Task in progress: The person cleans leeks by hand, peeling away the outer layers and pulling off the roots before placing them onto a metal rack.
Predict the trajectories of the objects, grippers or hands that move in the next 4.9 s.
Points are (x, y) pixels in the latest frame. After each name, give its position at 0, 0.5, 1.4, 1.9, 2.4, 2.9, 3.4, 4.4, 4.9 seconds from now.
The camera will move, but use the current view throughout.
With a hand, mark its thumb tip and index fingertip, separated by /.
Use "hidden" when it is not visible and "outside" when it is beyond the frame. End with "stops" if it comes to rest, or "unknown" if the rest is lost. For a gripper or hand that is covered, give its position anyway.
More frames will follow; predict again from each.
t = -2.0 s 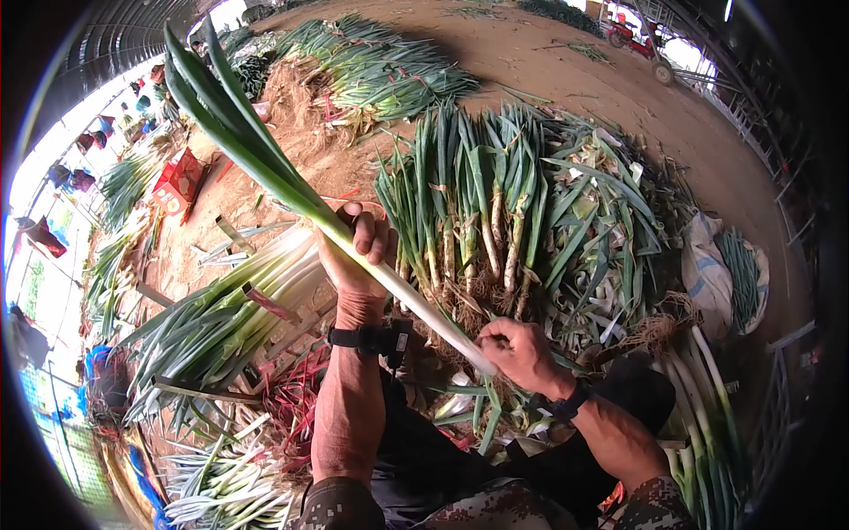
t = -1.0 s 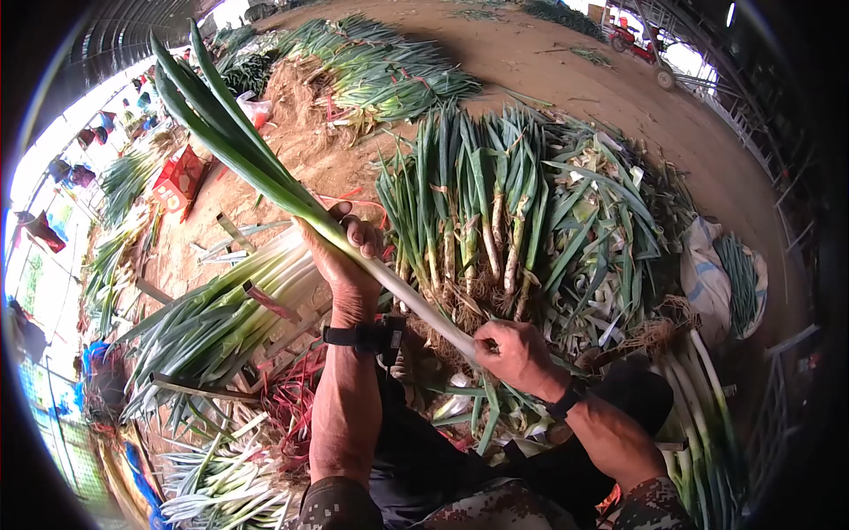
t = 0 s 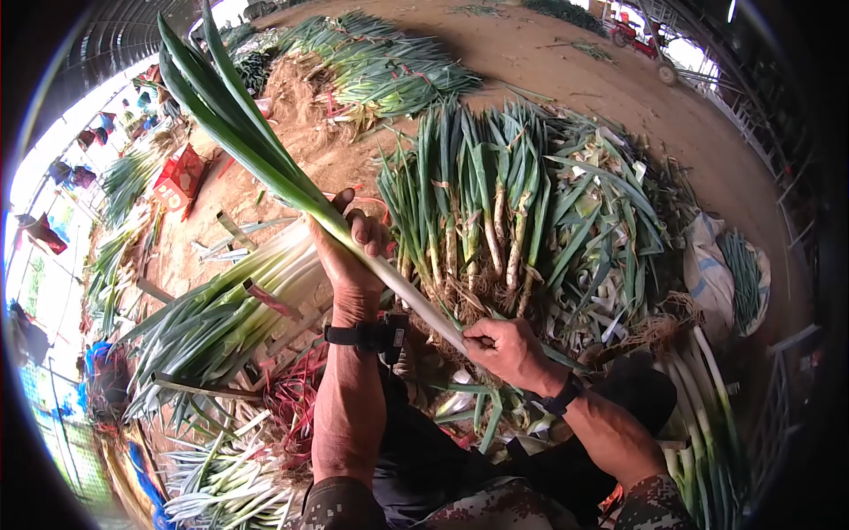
thick leek with long green leaves: (329, 221) (327, 223) (348, 226) (318, 233) (318, 234) (320, 233) (327, 230) (342, 231) (427, 205)
left hand: (305, 208)/(353, 193) (310, 212)/(354, 196) (311, 218)/(360, 196) (287, 222)/(334, 196) (291, 225)/(333, 205) (292, 227)/(323, 224) (313, 211)/(333, 222) (333, 210)/(365, 194) (455, 233)/(459, 234)
right hand: (467, 344)/(469, 334) (475, 339)/(474, 332) (502, 304)/(494, 305) (518, 347)/(514, 336) (489, 349)/(487, 339) (492, 343)/(489, 334) (491, 347)/(492, 342) (519, 295)/(520, 298) (495, 341)/(494, 332)

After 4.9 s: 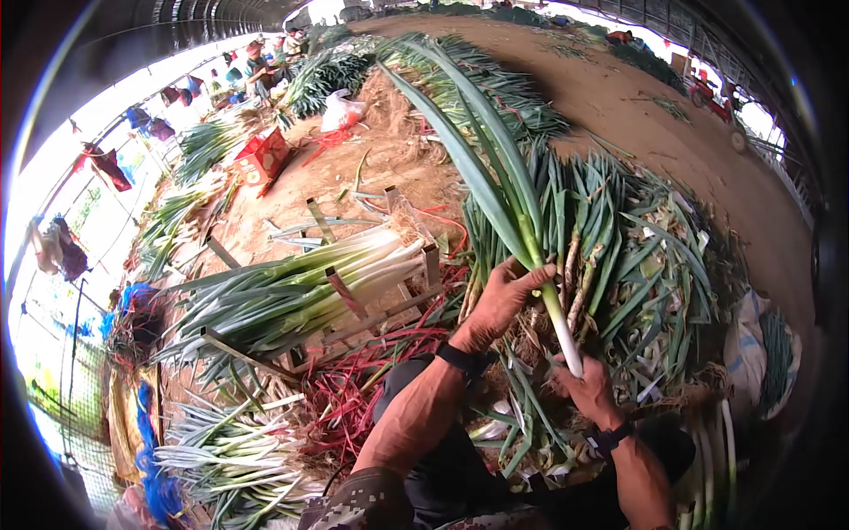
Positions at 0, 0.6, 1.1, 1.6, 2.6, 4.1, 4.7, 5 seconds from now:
thick leek with long green leaves: (527, 238) (452, 225) (316, 201) (270, 228) (308, 250) (286, 253) hidden hidden
left hand: (551, 267)/(550, 269) (470, 256)/(483, 234) (332, 195)/(344, 196) (274, 219)/(285, 222) (326, 252)/(323, 246) (540, 251)/(529, 241) (587, 278)/(585, 288) (656, 401)/(649, 390)
right hand: (556, 371)/(556, 364) (555, 386)/(547, 373) (543, 356)/(536, 358) (530, 374)/(527, 376) (515, 364)/(513, 368) (441, 398)/(452, 381) (647, 311)/(615, 312) (687, 291)/(657, 286)

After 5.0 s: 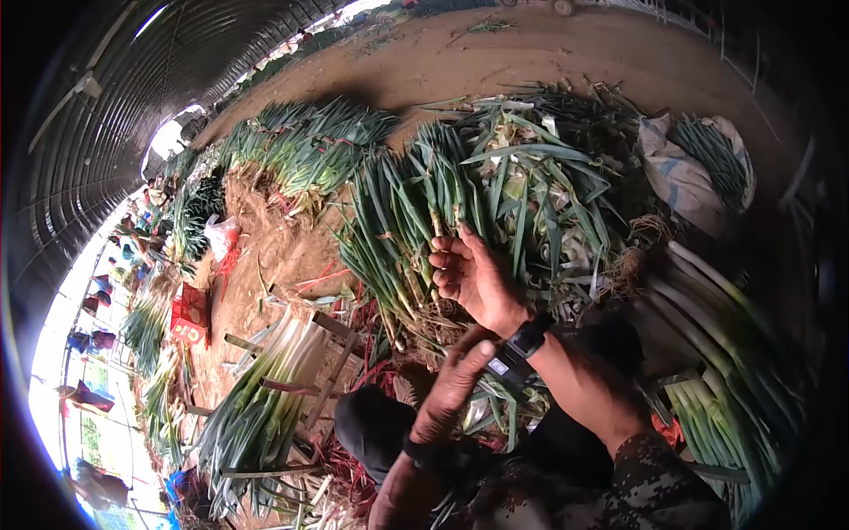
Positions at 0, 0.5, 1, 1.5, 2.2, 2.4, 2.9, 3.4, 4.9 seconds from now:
slender leek with bent leaves: (402, 268) (402, 268) (402, 268) (402, 268) (402, 268) (376, 279) (382, 254) (464, 220) (488, 193)
left hand: (493, 348)/(503, 331) (523, 364)/(532, 360) (514, 371)/(524, 355) (416, 331)/(422, 334) (419, 322)/(421, 323) (403, 308)/(408, 313) (407, 269)/(413, 272) (492, 341)/(477, 341) (458, 402)/(465, 390)
right hand: (468, 228)/(438, 246) (432, 300)/(431, 293) (408, 310)/(407, 311) (483, 227)/(471, 237) (476, 242)/(469, 254) (466, 250)/(460, 260) (450, 255)/(444, 260) (462, 246)/(464, 250) (495, 204)/(478, 210)

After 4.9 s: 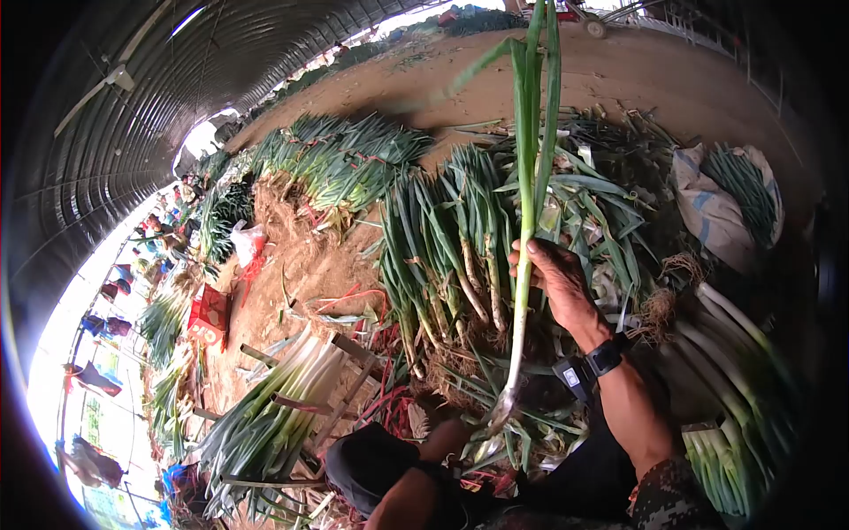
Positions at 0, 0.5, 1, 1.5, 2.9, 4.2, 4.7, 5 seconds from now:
slender leek with bent leaves: (527, 232) (438, 300) (412, 298) (424, 305) (343, 298) (356, 311) (352, 317) (331, 328)
left hand: (473, 436)/(481, 425) (439, 310)/(452, 313) (406, 304)/(419, 300) (421, 315)/(415, 308) (334, 311)/(342, 301) (339, 320)/(357, 299) (323, 321)/(345, 301) (304, 326)/(317, 307)
right hand: (533, 245)/(515, 249) (454, 325)/(448, 331) (447, 344)/(449, 346) (450, 342)/(452, 341) (464, 389)/(464, 387) (386, 350)/(390, 347) (402, 351)/(398, 349) (422, 385)/(418, 386)

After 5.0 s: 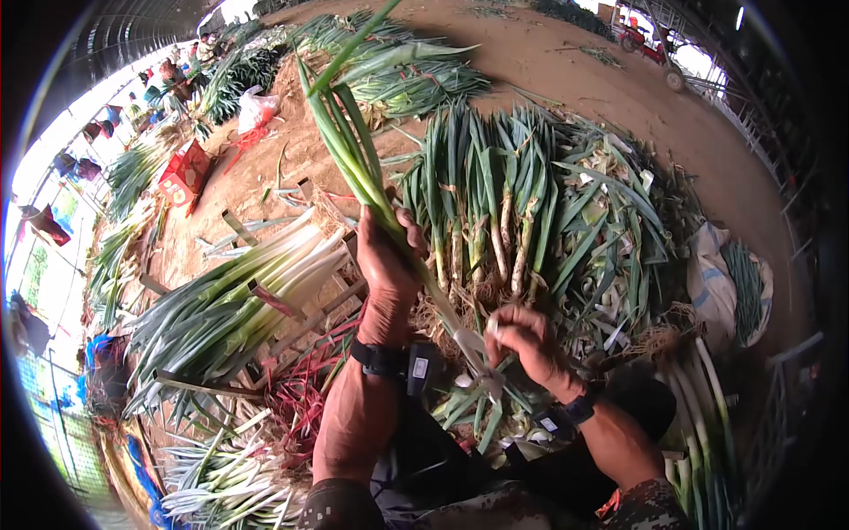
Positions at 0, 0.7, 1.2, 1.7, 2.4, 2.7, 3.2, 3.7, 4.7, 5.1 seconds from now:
slender leek with bent leaves: (387, 223) (353, 232) (345, 242) (353, 236) (348, 239) (344, 234) (334, 237) (340, 230) (351, 223) (345, 230)
left hand: (367, 207)/(391, 190) (322, 213)/(342, 204) (312, 219)/(329, 219) (336, 220)/(351, 214) (335, 224)/(344, 222) (329, 221)/(341, 218) (318, 221)/(328, 214) (322, 222)/(332, 206) (334, 211)/(355, 189) (319, 212)/(335, 193)
right hand: (498, 330)/(490, 330) (487, 371)/(488, 360) (493, 367)/(485, 370) (501, 379)/(509, 378) (533, 381)/(535, 353) (486, 360)/(490, 314) (505, 415)/(502, 416) (486, 345)/(487, 321) (471, 343)/(471, 344) (493, 353)/(495, 336)

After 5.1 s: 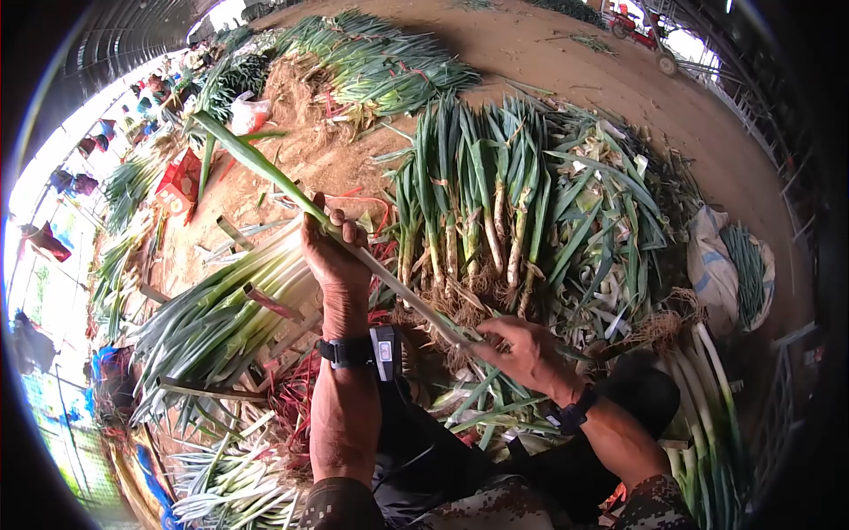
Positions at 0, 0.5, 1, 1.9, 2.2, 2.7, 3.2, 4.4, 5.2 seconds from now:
slender leek with bent leaves: (332, 229) (322, 232) (329, 225) (339, 212) (151, 318) (216, 513) hidden hidden hidden
leek with dirty brownish stem: (486, 204) (486, 204) (486, 204) hidden hidden hidden hidden (498, 183) (531, 172)
left hand: (305, 213)/(320, 193) (299, 221)/(310, 216) (313, 216)/(330, 221) (343, 212)/(352, 205) (150, 321)/(156, 308) (208, 504)/(213, 506) (228, 365)/(238, 357) (519, 250)/(508, 255) (504, 248)/(502, 228)
right hand: (483, 345)/(485, 328) (504, 366)/(502, 363) (479, 349)/(475, 338) (503, 387)/(499, 380) (502, 391)/(500, 387) (489, 404)/(488, 402) (544, 294)/(534, 287) (636, 256)/(619, 254) (609, 253)/(591, 251)

